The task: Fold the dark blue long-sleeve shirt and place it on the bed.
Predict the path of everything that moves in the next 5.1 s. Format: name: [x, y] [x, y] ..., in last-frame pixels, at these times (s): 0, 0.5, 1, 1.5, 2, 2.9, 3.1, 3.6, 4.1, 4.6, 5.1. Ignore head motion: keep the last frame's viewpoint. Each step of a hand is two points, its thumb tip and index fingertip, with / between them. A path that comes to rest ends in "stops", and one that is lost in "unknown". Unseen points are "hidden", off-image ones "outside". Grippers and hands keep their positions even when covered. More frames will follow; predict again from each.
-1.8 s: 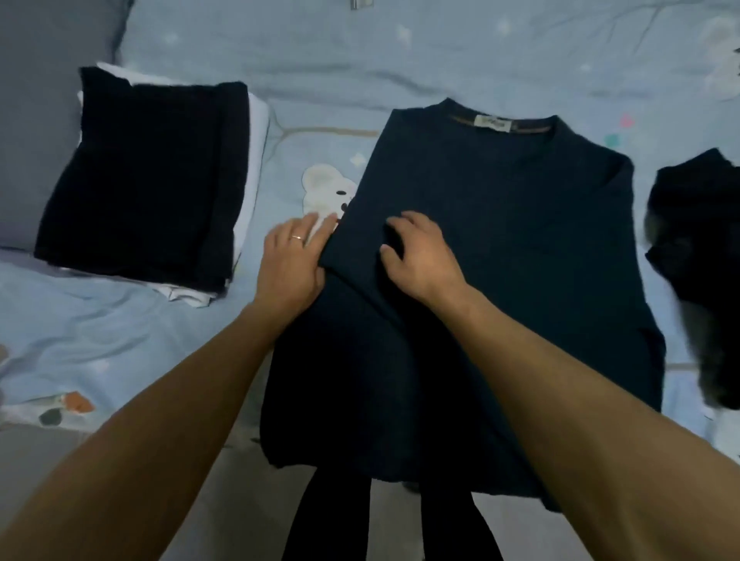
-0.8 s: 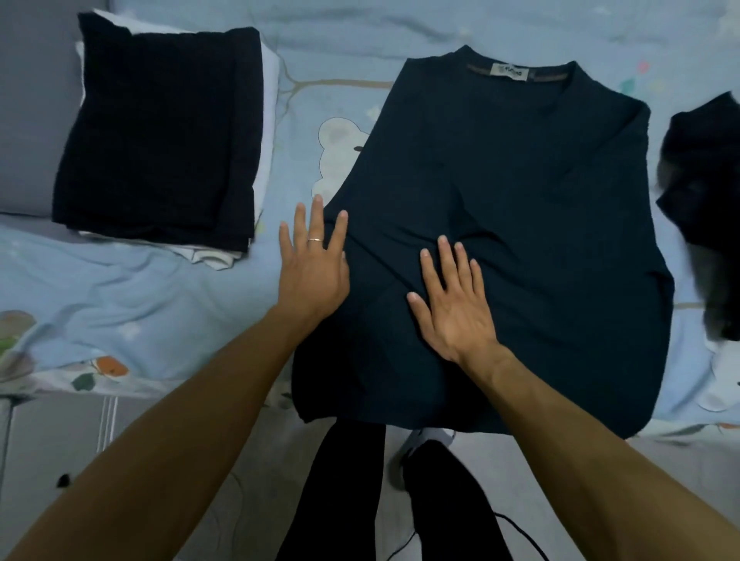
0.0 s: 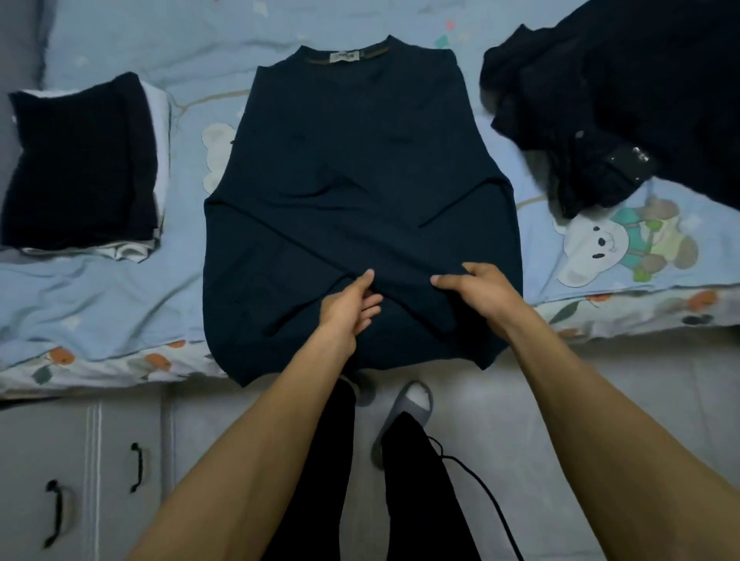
dark blue long-sleeve shirt: [361, 208] [364, 207] [354, 213] [316, 235] [310, 235] [313, 156] [321, 146] [334, 147] [340, 131] [357, 136] [367, 114]
left hand: [375, 273]/[376, 288] [366, 303]/[367, 309] [245, 363]/[224, 362] [197, 391]/[193, 400] [170, 413]/[153, 415] [148, 215]/[151, 209] [179, 110]/[183, 110] [227, 70]/[233, 75] [266, 67]/[235, 44] [368, 106]/[353, 81] [398, 110]/[384, 91]
right hand: [429, 279]/[435, 277] [437, 331]/[450, 342] [324, 376]/[329, 376] [283, 374]/[284, 377] [357, 419]/[405, 418] [383, 200]/[377, 195] [361, 96]/[361, 103] [350, 48]/[353, 61] [351, 64]/[359, 53] [448, 74]/[442, 76] [461, 71]/[479, 32]

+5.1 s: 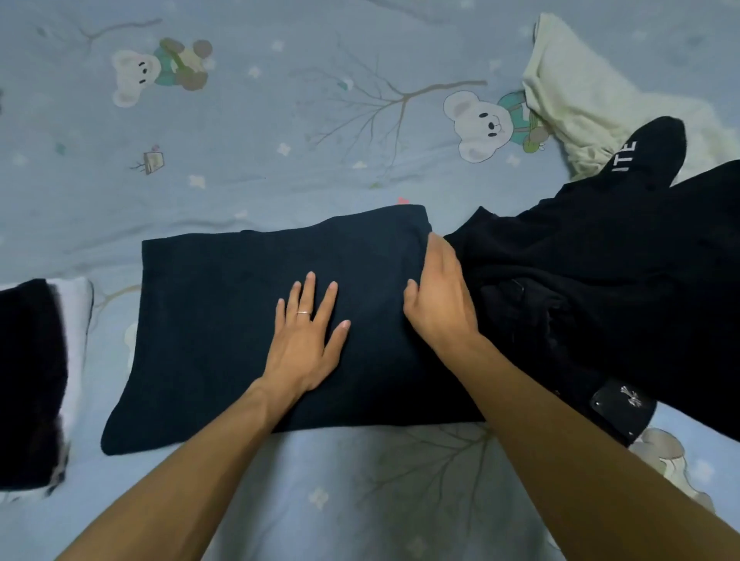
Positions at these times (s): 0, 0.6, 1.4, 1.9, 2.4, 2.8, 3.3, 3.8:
dark blue long-sleeve shirt: [306, 330] [298, 329] outside outside [250, 477] [254, 497] [313, 505] [207, 490]
left hand: [343, 321]/[330, 283] [255, 387]/[241, 352] outside outside [235, 424]/[229, 378] [330, 423]/[341, 385] [399, 386]/[408, 383] [154, 422]/[172, 413]
right hand: [413, 280]/[431, 235] [350, 386]/[360, 342] [306, 544]/[302, 497] [263, 473]/[275, 413] [280, 424]/[282, 375] [382, 435]/[418, 392] [441, 474]/[449, 480] [181, 556]/[211, 532]

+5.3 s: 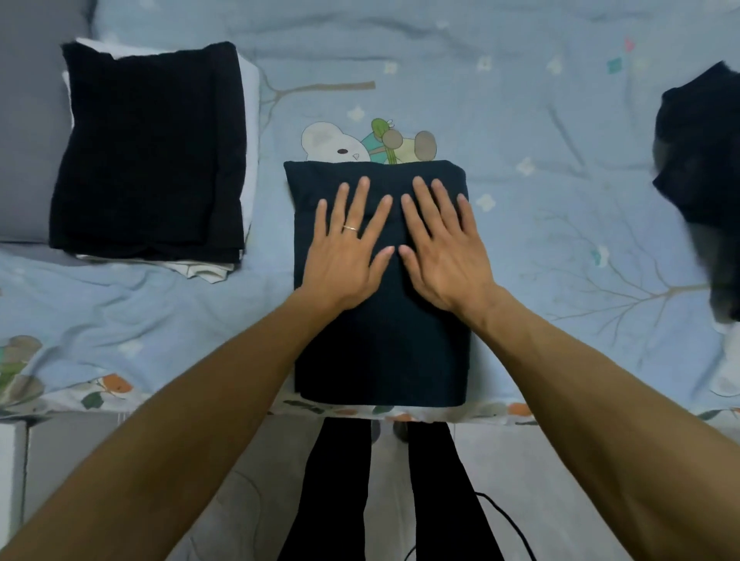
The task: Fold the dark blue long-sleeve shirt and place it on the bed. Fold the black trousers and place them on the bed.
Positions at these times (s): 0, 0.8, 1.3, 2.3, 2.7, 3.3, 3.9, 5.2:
dark blue long-sleeve shirt: [384, 289] [387, 286] [158, 405] outside [124, 149] [142, 151] [166, 140] [166, 140]
black trousers: [711, 214] [711, 214] [711, 214] [711, 214] [711, 214] [711, 214] [711, 214] [656, 253]
left hand: [387, 246]/[381, 199] [334, 330]/[326, 323] outside/[14, 286] outside [59, 217]/[71, 219] [136, 192]/[121, 66] [73, 104]/[82, 61] outside
right hand: [406, 247]/[414, 200] [448, 317]/[445, 311] [333, 283]/[373, 239] [106, 81]/[141, 62] [192, 225]/[216, 231] [223, 196]/[168, 59] [198, 144]/[214, 124] outside

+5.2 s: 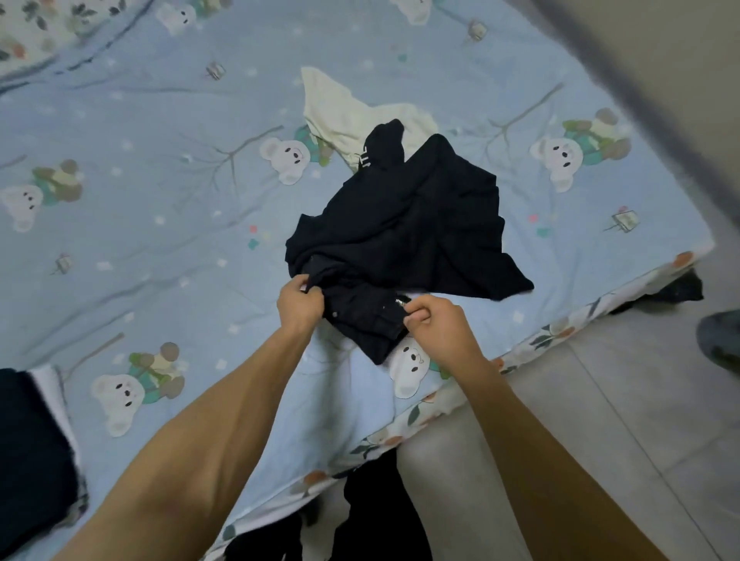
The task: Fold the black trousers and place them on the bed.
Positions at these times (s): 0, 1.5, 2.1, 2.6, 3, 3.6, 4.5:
black trousers: [361, 312] [195, 348] [168, 335] outside outside outside hidden
left hand: [311, 295]/[322, 282] outside outside unknown
right hand: [417, 312]/[406, 312] outside outside unknown

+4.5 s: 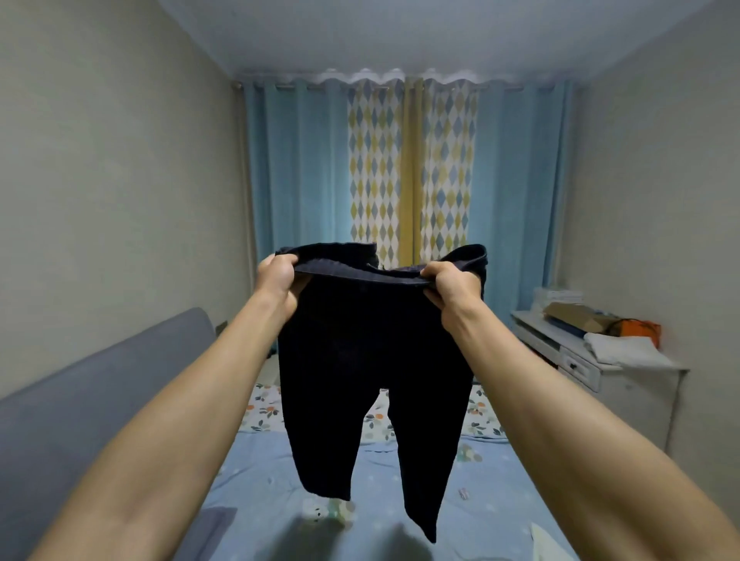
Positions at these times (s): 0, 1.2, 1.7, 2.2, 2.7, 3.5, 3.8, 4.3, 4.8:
black trousers: [379, 364] hidden hidden outside outside hidden hidden hidden outside

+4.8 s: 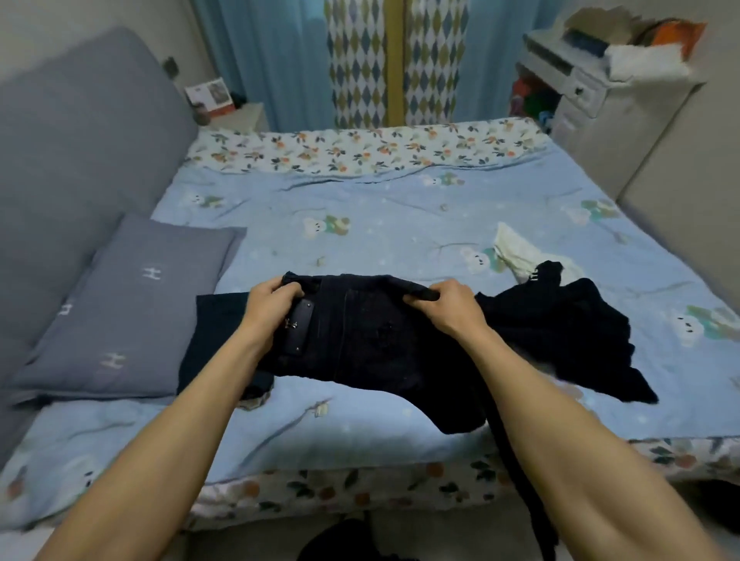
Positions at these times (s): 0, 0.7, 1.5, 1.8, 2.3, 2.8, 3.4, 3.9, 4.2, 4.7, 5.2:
black trousers: [399, 347] [292, 354] [364, 375] [368, 375] [363, 364] [394, 360] [396, 349] [414, 346] [398, 351] [360, 358] [357, 358]
left hand: [301, 295]/[303, 294] [219, 335]/[218, 334] [399, 415]/[418, 390] [404, 398]/[416, 391] [419, 361]/[420, 369] [431, 330]/[425, 327] [460, 387]/[456, 357] [472, 380]/[470, 377] [458, 376]/[463, 377] [366, 413]/[376, 390] [374, 379]/[366, 388]
right hand: [403, 297]/[426, 316] [319, 338]/[326, 339] [443, 462]/[458, 430] [473, 472]/[471, 458] [437, 397]/[452, 391] [491, 340]/[496, 341] [515, 363]/[512, 364] [536, 343]/[538, 347] [491, 369]/[487, 371] [416, 418]/[418, 418] [386, 435]/[404, 413]

